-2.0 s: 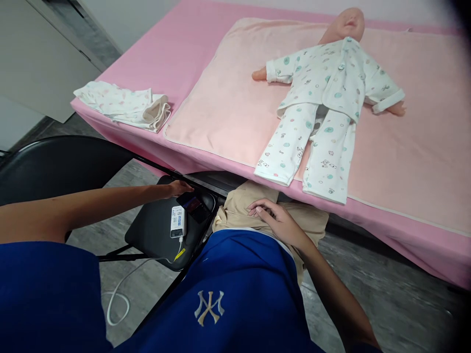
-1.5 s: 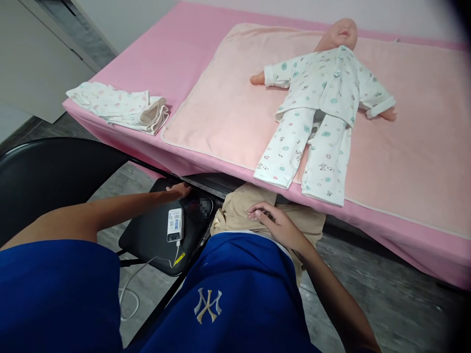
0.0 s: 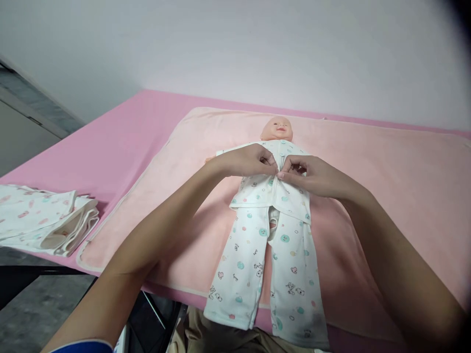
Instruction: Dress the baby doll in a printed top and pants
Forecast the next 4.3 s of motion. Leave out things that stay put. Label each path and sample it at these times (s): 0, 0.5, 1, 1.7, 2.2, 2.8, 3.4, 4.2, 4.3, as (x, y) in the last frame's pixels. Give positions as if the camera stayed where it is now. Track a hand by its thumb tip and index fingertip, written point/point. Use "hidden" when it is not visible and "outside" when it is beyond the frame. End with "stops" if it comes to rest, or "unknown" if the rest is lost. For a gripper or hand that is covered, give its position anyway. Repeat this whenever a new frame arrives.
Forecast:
left hand: (276, 175)/(270, 178) (275, 168)/(273, 170) (275, 162)/(265, 160) (282, 157)/(268, 159) (283, 156)/(269, 158) (285, 145)/(268, 147) (283, 149)/(272, 146) unknown
right hand: (276, 174)/(290, 182) (286, 145)/(289, 165) (275, 159)/(284, 162) (282, 154)/(288, 161) (284, 151)/(286, 161) (284, 137)/(288, 145) (282, 146)/(288, 151) (282, 144)/(288, 146) (282, 143)/(289, 146)

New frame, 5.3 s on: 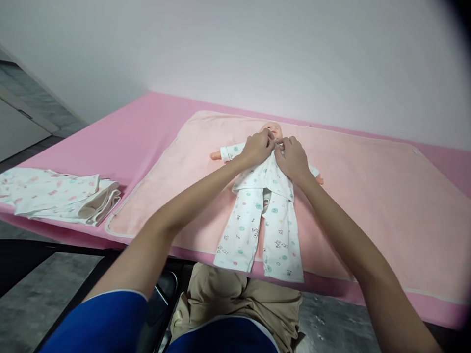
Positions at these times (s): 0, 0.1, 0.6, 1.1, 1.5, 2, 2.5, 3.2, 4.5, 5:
white printed baby top: (266, 172) (267, 168) (268, 157) (298, 176) (296, 166) stops
white pants with green print: (262, 227) (262, 227) (262, 227) (262, 227) (263, 221) (262, 239) (262, 252) (259, 263) hidden hidden
left hand: (274, 143)/(273, 142) (275, 158)/(272, 151) (262, 165)/(257, 170) (238, 159)/(236, 152) (270, 174)/(258, 167) (256, 207)/(248, 193) (246, 244)/(247, 209) (238, 255)/(240, 231) unknown
right hand: (279, 149)/(278, 150) (278, 163)/(281, 163) (286, 174)/(295, 182) (308, 182)/(314, 175) (274, 174)/(289, 176) (276, 222)/(287, 201) (279, 250)/(286, 211) (275, 262)/(284, 245) unknown

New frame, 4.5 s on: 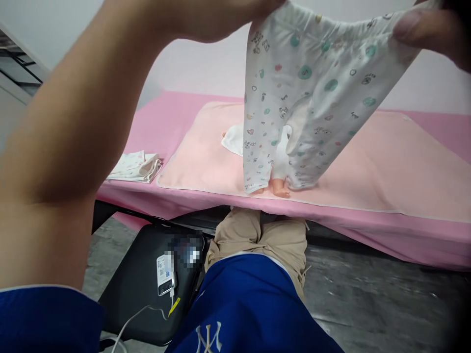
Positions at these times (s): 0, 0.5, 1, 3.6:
white pants with green print: hidden (359, 86) hidden (174, 118)

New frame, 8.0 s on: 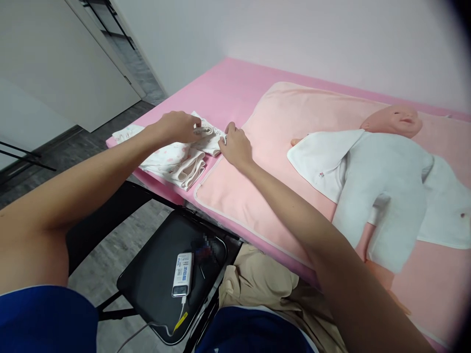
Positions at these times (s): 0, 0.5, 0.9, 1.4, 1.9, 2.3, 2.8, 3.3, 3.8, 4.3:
white printed baby top: (333, 163) (333, 163) (333, 163) (333, 163) (333, 163) (337, 159) (321, 162) (337, 168) (336, 169) (429, 205)
white pants with green print: (207, 136) (190, 127) (189, 126) (187, 126) (190, 123) stops
left hand: (201, 138)/(196, 129) (177, 98)/(162, 96) unknown
right hand: (224, 138)/(225, 132) (227, 138)/(225, 130) (224, 137)/(224, 132) (211, 144)/(208, 129) (221, 144)/(227, 128) (351, 139)/(356, 133) (343, 145)/(357, 125) (391, 137)/(399, 123) (379, 138)/(387, 124) (426, 153)/(414, 141)

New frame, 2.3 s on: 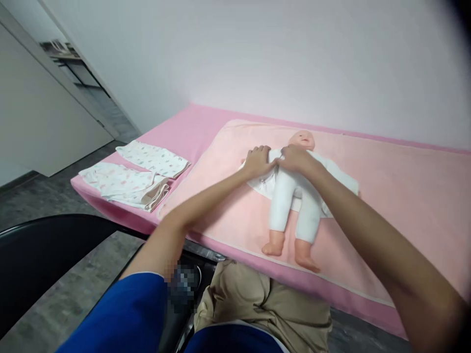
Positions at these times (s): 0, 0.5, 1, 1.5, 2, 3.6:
white printed baby top: (272, 172) (265, 176) (277, 178) (275, 179) (331, 194) (322, 192)
left hand: (276, 158)/(269, 152) (267, 156)/(267, 155) (263, 153)/(265, 158) (274, 159)/(271, 158) (273, 145)/(268, 133) (314, 162)/(316, 150)
right hand: (277, 157)/(282, 153) (276, 161)/(283, 147) (298, 153)/(302, 144) (293, 155)/(297, 145) (320, 161)/(315, 154) unknown

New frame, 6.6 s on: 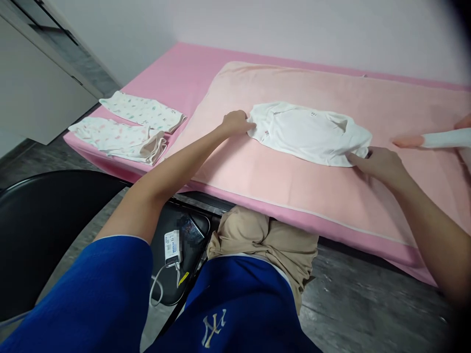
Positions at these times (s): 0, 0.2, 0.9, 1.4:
white printed baby top: (308, 133) (315, 132) (307, 130) (301, 159)
left hand: (253, 127)/(247, 127) (271, 105)/(269, 105) (273, 151)/(280, 139) (260, 181)/(267, 176)
right hand: (350, 157)/(359, 161) (371, 128)/(370, 131) (318, 157)/(315, 153) (326, 189)/(322, 188)

